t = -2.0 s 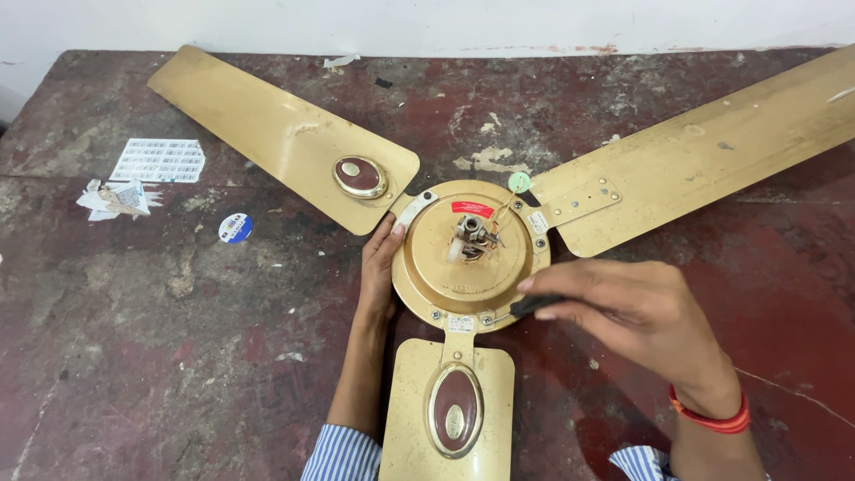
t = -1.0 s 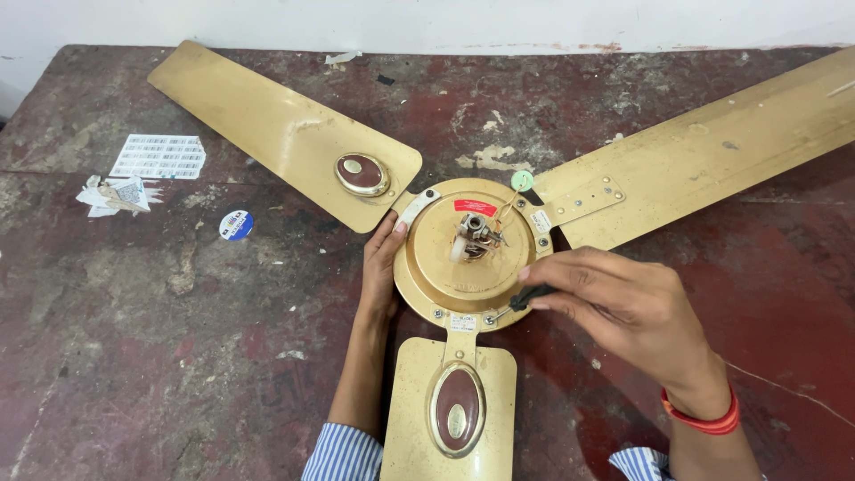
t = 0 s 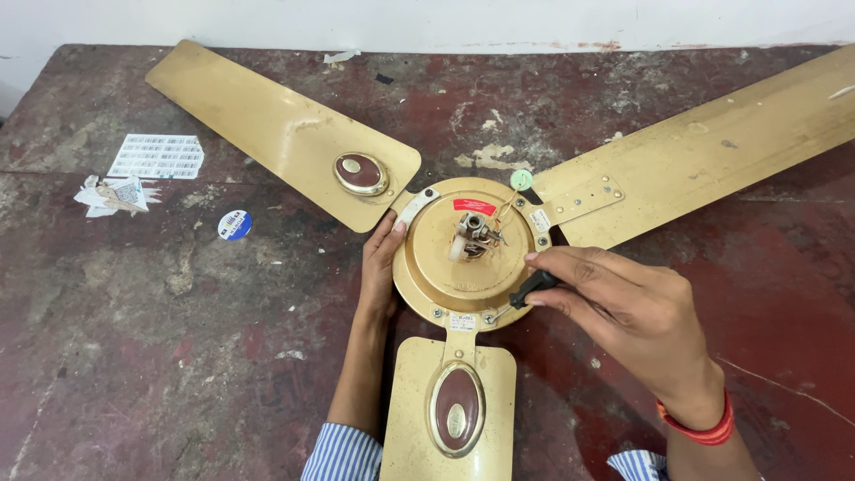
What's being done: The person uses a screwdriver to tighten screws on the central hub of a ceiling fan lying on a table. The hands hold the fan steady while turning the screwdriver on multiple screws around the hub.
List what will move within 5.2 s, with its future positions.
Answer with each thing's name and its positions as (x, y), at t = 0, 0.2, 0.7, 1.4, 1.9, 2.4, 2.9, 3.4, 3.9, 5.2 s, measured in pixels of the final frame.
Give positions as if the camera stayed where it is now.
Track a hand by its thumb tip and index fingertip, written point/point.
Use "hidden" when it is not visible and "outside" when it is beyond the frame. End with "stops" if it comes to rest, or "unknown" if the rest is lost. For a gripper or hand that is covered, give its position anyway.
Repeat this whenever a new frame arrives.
black-handled screwdriver: (522, 295) (524, 288) (523, 290) (521, 300) (519, 308) (522, 293) (524, 294) (522, 295) (524, 298) (541, 312)
right hand: (536, 298)/(540, 253) (535, 289)/(541, 243) (535, 285)/(543, 242) (541, 336)/(503, 315) (538, 313)/(535, 270) (535, 299)/(543, 256) (531, 298)/(541, 256) (528, 296)/(540, 258) (514, 308)/(535, 275) (566, 315)/(561, 262)

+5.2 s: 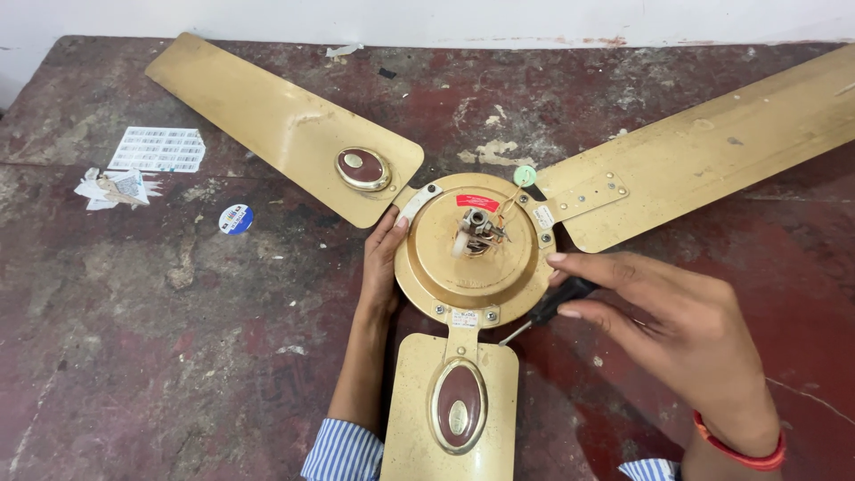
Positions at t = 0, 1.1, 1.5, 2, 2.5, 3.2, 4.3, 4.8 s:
black-handled screwdriver: (545, 309) (525, 292) (528, 290) (514, 315) (540, 312) (527, 300) hidden (533, 300)
right hand: (570, 312)/(566, 259) (535, 287)/(553, 251) (539, 285)/(558, 249) (565, 344)/(518, 325) (570, 323)/(566, 279) (538, 305)/(548, 268) (552, 374)/(493, 378) (550, 308)/(553, 265)

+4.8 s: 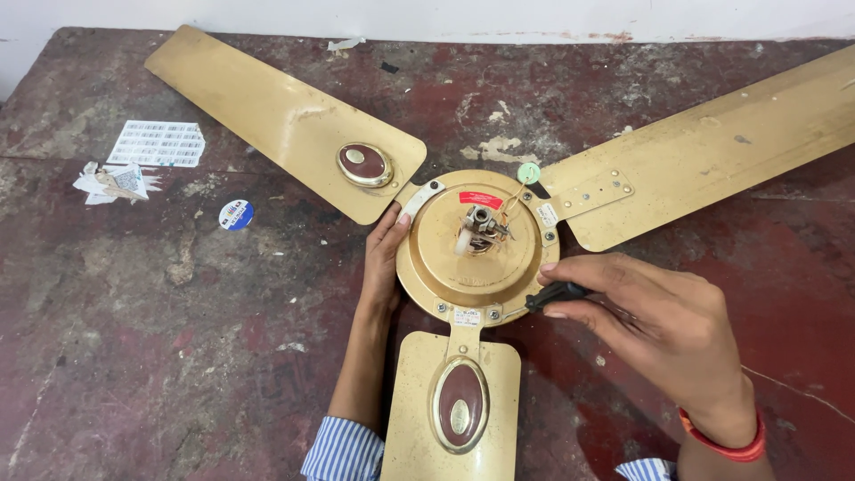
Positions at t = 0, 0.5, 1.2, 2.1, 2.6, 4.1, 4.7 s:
black-handled screwdriver: (538, 301) (531, 292) (527, 291) (531, 301) (524, 316) (558, 303) (558, 330)
right hand: (555, 309)/(559, 265) (535, 289)/(552, 250) (529, 286)/(551, 254) (559, 308)/(538, 280) (588, 337)/(543, 322) (583, 298)/(600, 263) (623, 368)/(573, 361)

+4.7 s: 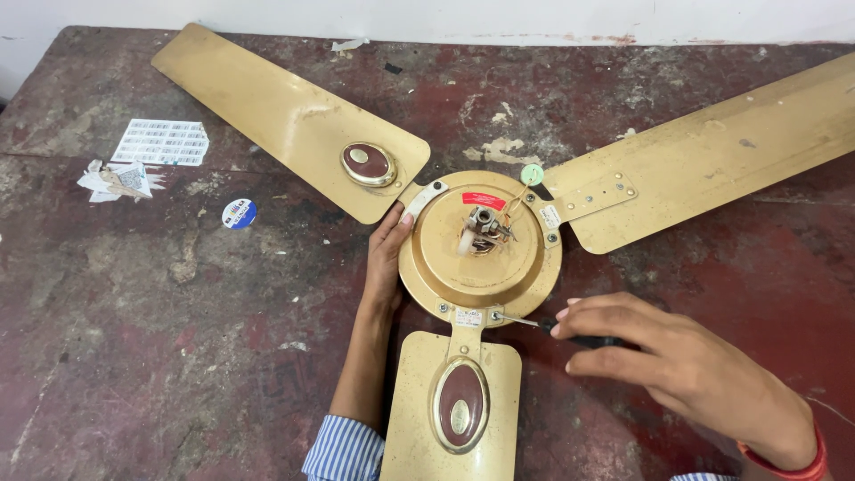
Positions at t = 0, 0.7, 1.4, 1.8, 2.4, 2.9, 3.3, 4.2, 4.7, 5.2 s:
black-handled screwdriver: (560, 330) (565, 307) (563, 308) (563, 312) (567, 315) (567, 309) (562, 312) (573, 310) (561, 315) (557, 318)
right hand: (625, 368)/(574, 360) (589, 310)/(607, 275) (589, 308)/(607, 289) (582, 322)/(594, 292) (616, 349)/(592, 323) (597, 327)/(597, 289) (587, 329)/(590, 296) (605, 333)/(611, 292) (579, 329)/(595, 295) (580, 327)/(597, 298)

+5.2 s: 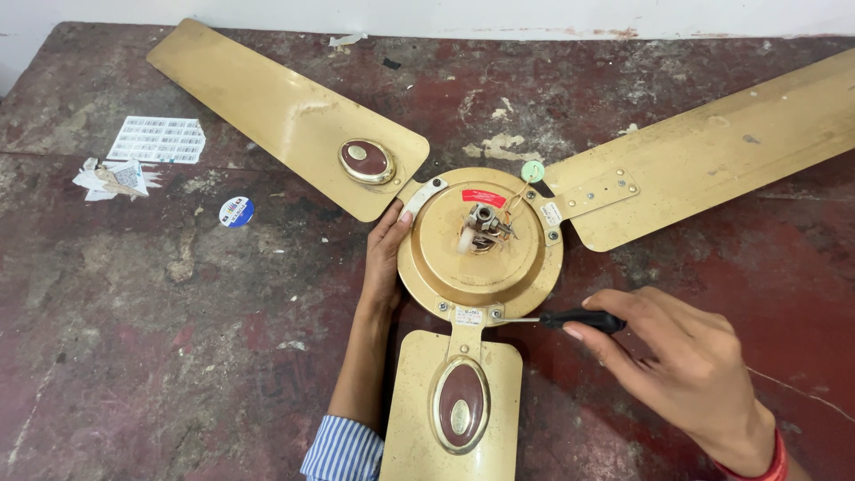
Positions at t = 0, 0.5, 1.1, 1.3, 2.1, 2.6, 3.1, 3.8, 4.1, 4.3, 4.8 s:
right hand: (583, 328)/(601, 299) (589, 322)/(610, 303) (606, 340)/(589, 307) (617, 358)/(588, 340) (595, 337)/(600, 297) (597, 352)/(592, 311) (623, 362)/(621, 340) (603, 343)/(614, 306) (589, 339)/(599, 306) (590, 345)/(592, 308) (629, 369)/(598, 336)

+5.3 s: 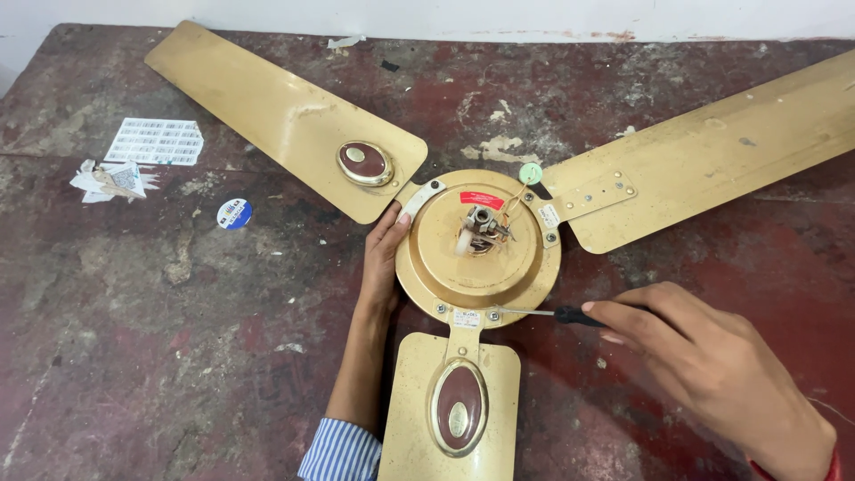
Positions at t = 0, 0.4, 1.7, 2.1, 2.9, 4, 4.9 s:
right hand: (610, 351)/(597, 304) (596, 354)/(579, 313) (602, 349)/(600, 308) (598, 355)/(601, 315) (637, 385)/(589, 342) (607, 360)/(588, 312) (626, 373)/(588, 323)

